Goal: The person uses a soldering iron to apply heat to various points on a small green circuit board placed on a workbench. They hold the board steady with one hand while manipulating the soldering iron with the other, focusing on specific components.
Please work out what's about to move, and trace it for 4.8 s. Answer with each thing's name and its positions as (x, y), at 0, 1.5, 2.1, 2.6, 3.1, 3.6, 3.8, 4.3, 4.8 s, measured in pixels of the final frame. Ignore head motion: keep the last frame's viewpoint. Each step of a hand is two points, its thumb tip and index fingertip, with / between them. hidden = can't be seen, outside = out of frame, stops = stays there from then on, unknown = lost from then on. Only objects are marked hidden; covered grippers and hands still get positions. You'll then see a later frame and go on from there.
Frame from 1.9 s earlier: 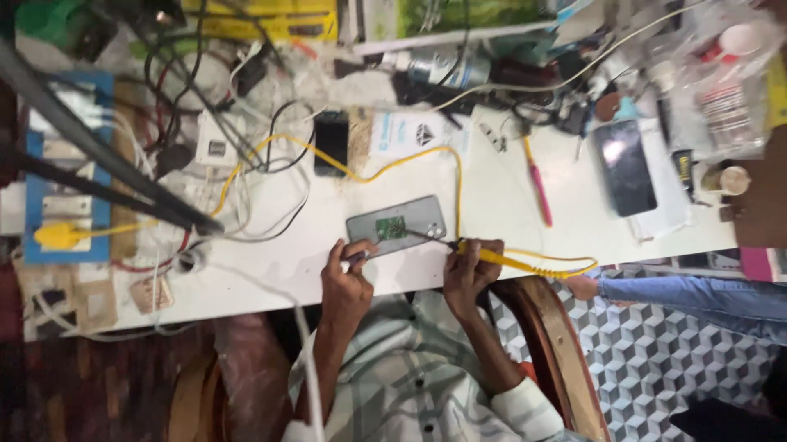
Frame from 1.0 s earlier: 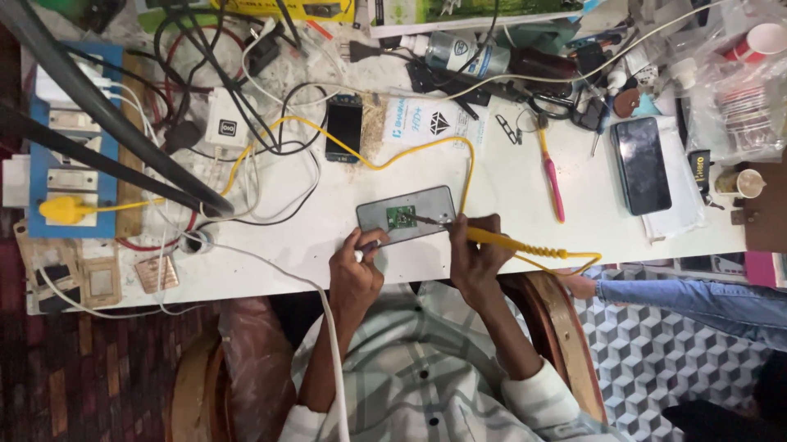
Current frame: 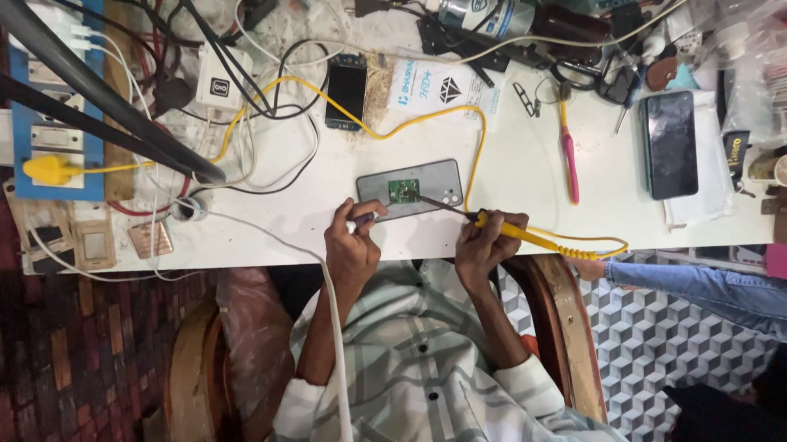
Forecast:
yellow soldering iron: (512, 231) (488, 229) (518, 243) (516, 239) stops
small screwdriver with white cap: (358, 221) (374, 236) (377, 236) (376, 242) (377, 245) (375, 242) (376, 243) (373, 237) (369, 235)
left hand: (360, 217)/(350, 198) (380, 224)/(368, 207) (380, 225)/(388, 214) (385, 226)/(381, 215) (389, 230)/(382, 221) (379, 233)/(383, 220) (385, 230)/(383, 224) (383, 225)/(379, 216) (382, 223)/(373, 212)
right hand: (499, 215)/(492, 219) (455, 219)/(464, 206) (510, 226)/(505, 229) (509, 223)/(501, 226) (507, 226)/(496, 231) stops

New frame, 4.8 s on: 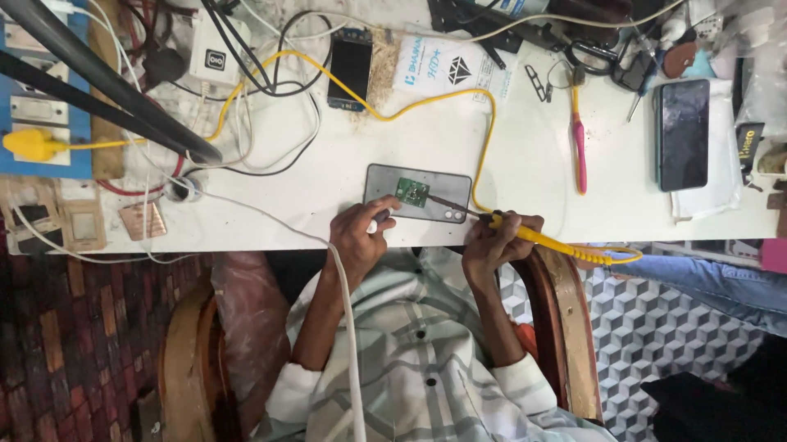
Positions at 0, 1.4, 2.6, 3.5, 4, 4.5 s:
yellow soldering iron: (524, 232) (499, 196) (516, 189) (522, 216) (518, 214) (528, 217)
small green circuit board: (412, 193) (413, 193) (412, 181) stops
grey phone with triple camera: (418, 193) (418, 193) (418, 181) (416, 173) stops
small screwdriver with white cap: (376, 222) (391, 234) (363, 194) stops
left hand: (390, 210)/(382, 199) (393, 221)/(397, 213) (363, 191)/(364, 170) (371, 195)/(374, 173) stops
right hand: (519, 219)/(506, 220) (463, 193)/(473, 192) (490, 176)/(487, 183) (511, 199)/(504, 204) (504, 199)/(498, 204) (523, 198)/(512, 204)

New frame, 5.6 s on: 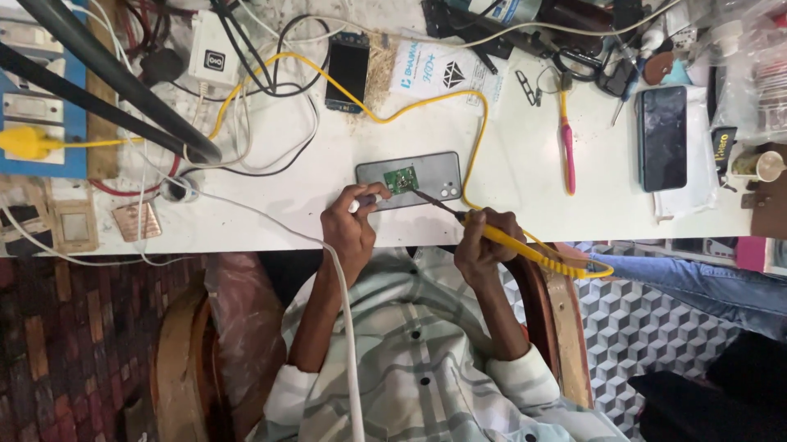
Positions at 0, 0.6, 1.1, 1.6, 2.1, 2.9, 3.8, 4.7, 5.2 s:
yellow soldering iron: (502, 237) (487, 237) (486, 240) (511, 216) (509, 229) (530, 229) (550, 217) (534, 215) (613, 131)
small screwdriver with white cap: (360, 203) (369, 215) (370, 217) (373, 225) (370, 226) (364, 224) (363, 221) (363, 217) (370, 223)
left hand: (360, 207)/(364, 185) (373, 210)/(379, 194) (376, 209)/(376, 193) (374, 213)/(382, 204) (372, 218)/(378, 210) (368, 213)/(369, 200) (364, 213)/(363, 195) (366, 215)/(375, 201) (373, 216)/(382, 204)
right hand: (478, 212)/(479, 225) (458, 215)/(478, 203) (459, 219)/(465, 201) (495, 193)/(487, 206) (502, 213)/(495, 216) (519, 218)/(510, 208) (542, 212)/(534, 202) (528, 212)/(527, 199) (614, 133)/(584, 114)

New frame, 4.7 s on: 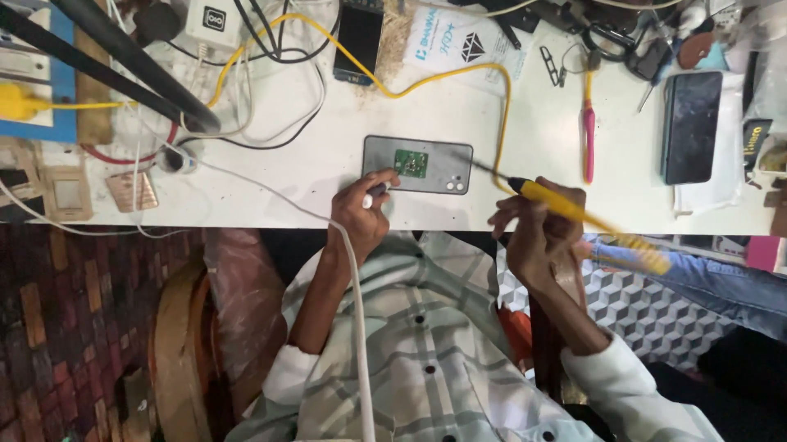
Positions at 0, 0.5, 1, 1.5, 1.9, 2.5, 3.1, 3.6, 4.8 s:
yellow soldering iron: (553, 201) (649, 112) (535, 194) (532, 209) (526, 206) (524, 205) (526, 204) (527, 207) (524, 211)
small screwdriver with white cap: (371, 196) (379, 202) (383, 211) (369, 200) (371, 202) (375, 205) stops
left hand: (375, 195)/(385, 180) (383, 196)/(393, 183) (383, 195)/(390, 187) (373, 193)/(368, 173) (379, 194)/(376, 174) (382, 195)/(383, 179) (387, 198)/(389, 187) (387, 199)/(387, 186) (383, 200)/(384, 191)
right hand: (548, 197)/(546, 184) (651, 114)/(617, 94) (538, 184)/(516, 182) (531, 196)/(502, 195) (529, 195)/(502, 190) (527, 194)/(500, 188) (522, 193)/(499, 187) (528, 197)/(501, 190) (526, 201)/(500, 197)

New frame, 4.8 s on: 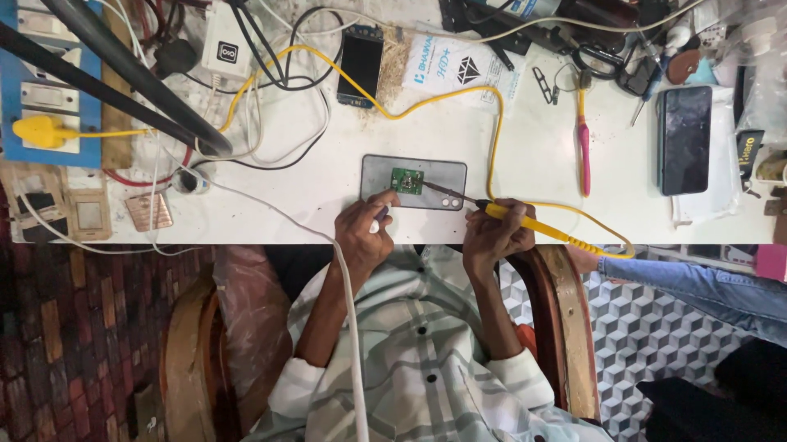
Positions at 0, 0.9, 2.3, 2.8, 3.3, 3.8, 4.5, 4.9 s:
yellow soldering iron: (521, 221) (521, 222) (529, 220) (525, 220) (518, 219) (507, 211) (535, 223) (526, 223)
right hand: (523, 211)/(498, 207) (525, 210)/(498, 206) (534, 207)/(508, 209) (528, 207)/(504, 208) (518, 203)/(498, 205) (477, 192)/(484, 188) (535, 209)/(511, 209) (527, 209)/(504, 210)

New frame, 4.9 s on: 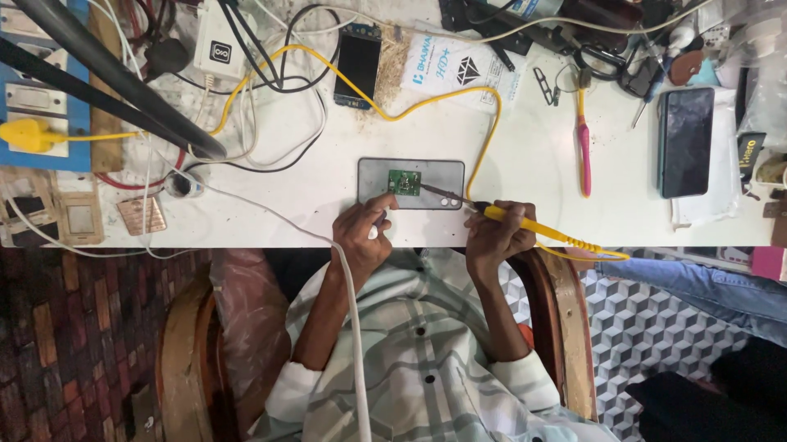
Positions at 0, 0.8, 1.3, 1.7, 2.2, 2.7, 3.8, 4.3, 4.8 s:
right hand: (522, 208)/(500, 208) (518, 206)/(497, 208) (511, 209)/(494, 211) (504, 209)/(491, 211) (525, 206)/(502, 208) stops

